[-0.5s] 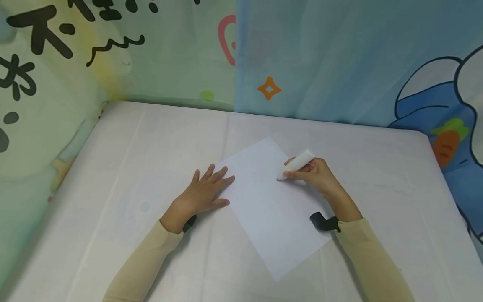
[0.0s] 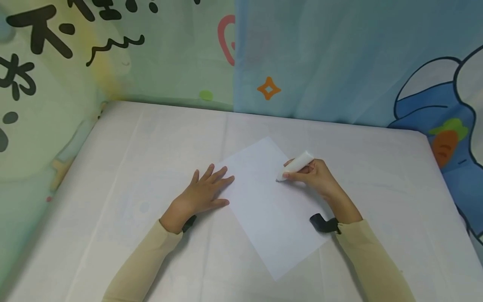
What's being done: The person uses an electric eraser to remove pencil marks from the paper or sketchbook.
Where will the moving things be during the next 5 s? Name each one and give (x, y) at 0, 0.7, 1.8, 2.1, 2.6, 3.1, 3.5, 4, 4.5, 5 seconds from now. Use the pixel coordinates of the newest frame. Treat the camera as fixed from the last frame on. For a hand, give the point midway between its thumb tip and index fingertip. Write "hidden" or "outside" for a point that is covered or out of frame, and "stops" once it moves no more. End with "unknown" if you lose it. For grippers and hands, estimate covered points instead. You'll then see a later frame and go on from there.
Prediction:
white electric eraser: (297, 164) (297, 158) (297, 160) (297, 163) (296, 163) (298, 157) (298, 155) (297, 155) (297, 162) (297, 163)

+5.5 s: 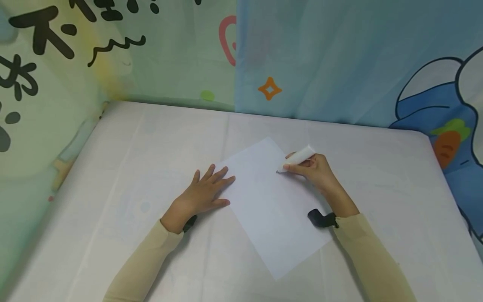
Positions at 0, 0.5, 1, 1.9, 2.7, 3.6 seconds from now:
white electric eraser: (297, 158) (299, 156) (303, 154) (333, 169) (339, 186) (334, 190)
right hand: (298, 163) (301, 160) (304, 157) (338, 164) (348, 181) (348, 182)

